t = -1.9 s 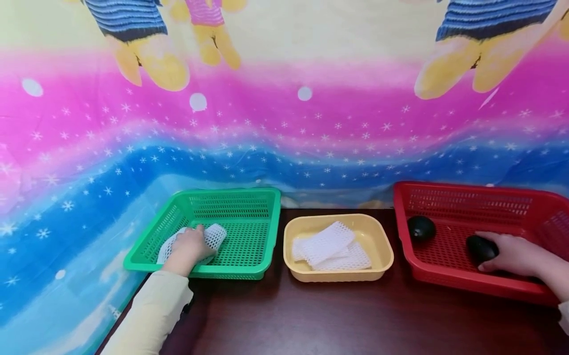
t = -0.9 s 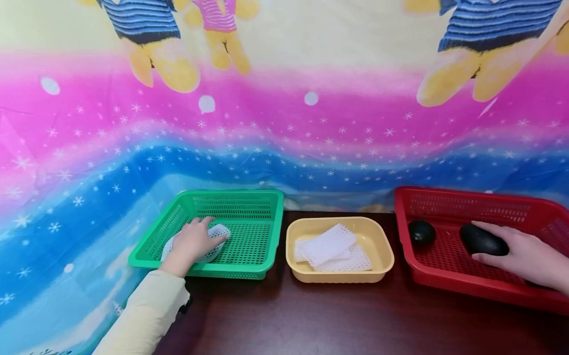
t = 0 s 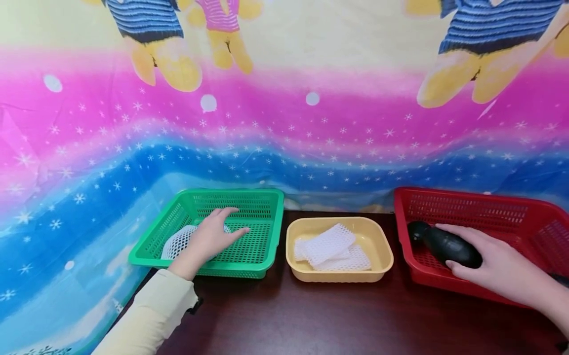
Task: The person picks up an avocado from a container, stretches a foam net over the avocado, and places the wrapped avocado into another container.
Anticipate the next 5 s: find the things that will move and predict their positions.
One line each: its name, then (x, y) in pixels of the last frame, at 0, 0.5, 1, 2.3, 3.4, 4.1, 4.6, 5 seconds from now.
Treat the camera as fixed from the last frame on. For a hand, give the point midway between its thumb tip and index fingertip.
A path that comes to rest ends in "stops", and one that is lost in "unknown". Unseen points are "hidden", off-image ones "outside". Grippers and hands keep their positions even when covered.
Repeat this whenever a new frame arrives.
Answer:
dark green avocado: (452, 248) (425, 262) (390, 279) (356, 312) stops
white foam net sleeve: (329, 245) (329, 245) (329, 245) (329, 245) (332, 240) (331, 231) (328, 232) (327, 244)
left hand: (246, 220) (261, 220) (286, 222) (329, 246) (324, 245) (323, 238) (319, 239) (315, 246)
right hand: (444, 247) (419, 258) (383, 278) (349, 314) (348, 314) (350, 312) (352, 296) (358, 277)

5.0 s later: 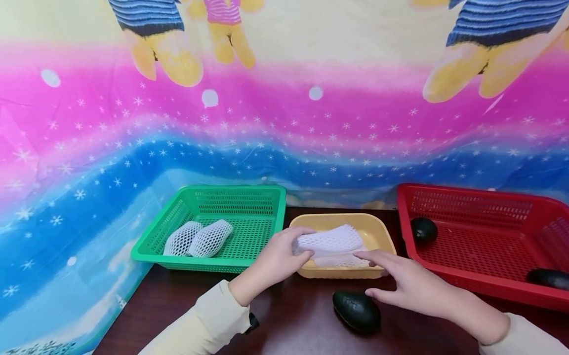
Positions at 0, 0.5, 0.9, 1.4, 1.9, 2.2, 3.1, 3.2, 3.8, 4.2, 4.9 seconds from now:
white foam net sleeve: (330, 241) (327, 243) (331, 253) (333, 271) (327, 274) (323, 278) (327, 277) (331, 277) (331, 286) (334, 287) (332, 275)
left hand: (318, 243) (313, 247) (320, 256) (334, 272) (336, 271) (325, 264) (332, 271) (334, 272) (327, 268) (320, 268) (336, 280)
right hand: (361, 275) (369, 256) (364, 269) (352, 282) (351, 289) (355, 289) (346, 280) (347, 284) (364, 291) (375, 289) (353, 281)

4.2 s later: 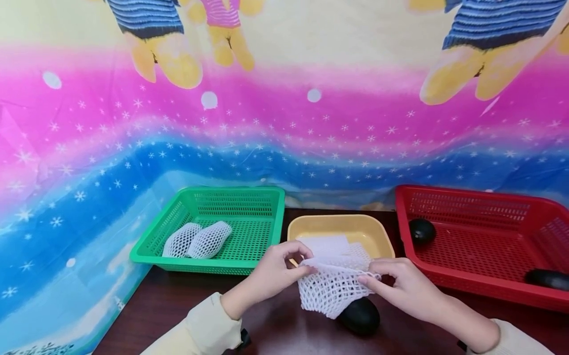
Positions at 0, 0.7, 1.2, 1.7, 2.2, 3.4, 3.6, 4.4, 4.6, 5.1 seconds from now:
dark green avocado: (359, 315) (359, 315) (359, 315) (359, 315) (355, 309) (359, 304) (361, 299) (363, 280) (363, 279) (361, 276)
white foam net sleeve: (333, 287) (330, 276) (313, 270) (306, 273) (302, 277) (306, 280) stops
left hand: (318, 268) (335, 281) (319, 275) (310, 279) (306, 283) (309, 287) (309, 287) (310, 288) stops
right hand: (373, 289) (351, 282) (362, 290) (362, 303) (357, 310) (358, 309) (361, 303) (365, 285) (365, 284) (363, 280)

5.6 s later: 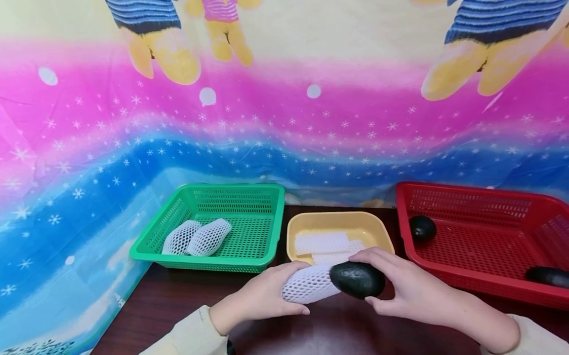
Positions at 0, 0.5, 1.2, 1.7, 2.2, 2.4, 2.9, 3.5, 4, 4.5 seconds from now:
dark green avocado: (357, 279) (355, 280) (352, 279) (348, 280) (343, 280) (341, 279) (334, 282) (331, 283) (333, 269) (330, 279)
white foam net sleeve: (311, 284) (314, 282) (318, 279) (321, 280) (321, 280) (321, 280) (322, 282) (325, 283) (324, 270) (329, 279)
left hand: (314, 291) (318, 286) (323, 280) (327, 281) (326, 282) (327, 282) (333, 286) (333, 284) (324, 271) (334, 280)
right hand: (359, 283) (356, 284) (354, 281) (350, 283) (354, 284) (353, 283) (348, 288) (348, 285) (357, 273) (358, 284)

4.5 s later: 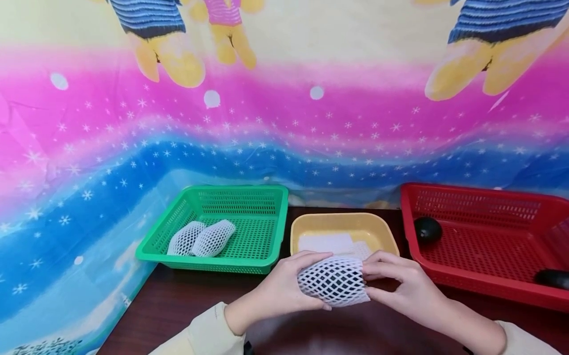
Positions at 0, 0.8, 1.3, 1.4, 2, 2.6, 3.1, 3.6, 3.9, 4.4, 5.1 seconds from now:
dark green avocado: (333, 280) (330, 285) (329, 284) (329, 285) (318, 278) (289, 252) (262, 225) (253, 225) (252, 228) (252, 234) (251, 235)
white foam net sleeve: (333, 280) (334, 285) (333, 284) (333, 285) (321, 278) (292, 250) (264, 223) (254, 224) (253, 227) (253, 234) (252, 235)
left hand: (337, 281) (338, 284) (336, 286) (336, 285) (327, 278) (294, 250) (266, 226) (257, 222) (255, 222) (255, 228) (252, 231)
right hand: (361, 286) (358, 292) (355, 289) (353, 288) (353, 282) (373, 257) (406, 250) (437, 235) (438, 229) (433, 224) (425, 235)

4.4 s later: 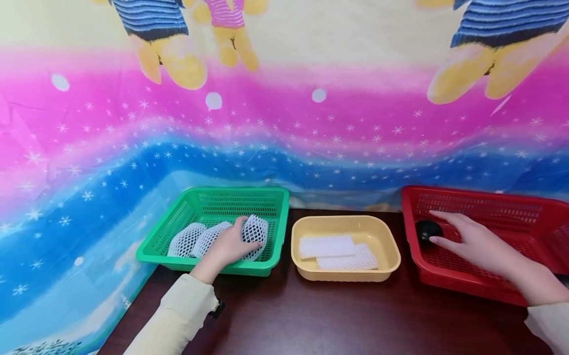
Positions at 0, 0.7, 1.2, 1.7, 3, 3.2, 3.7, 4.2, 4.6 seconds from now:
dark green avocado: (253, 236) (252, 237) (243, 238) stops
white foam net sleeve: (254, 236) (253, 237) (244, 238) stops
dark green avocado: (429, 232) (428, 234) (429, 236) (429, 238) (431, 249) (431, 248) (433, 237) (452, 254) (443, 278)
left hand: (256, 230) (253, 233) (244, 234) (243, 235) (248, 231) (248, 230) (248, 224) (251, 227) (264, 228)
right hand: (434, 227) (426, 238) (426, 238) (426, 240) (431, 251) (431, 250) (430, 243) (428, 251) (415, 269)

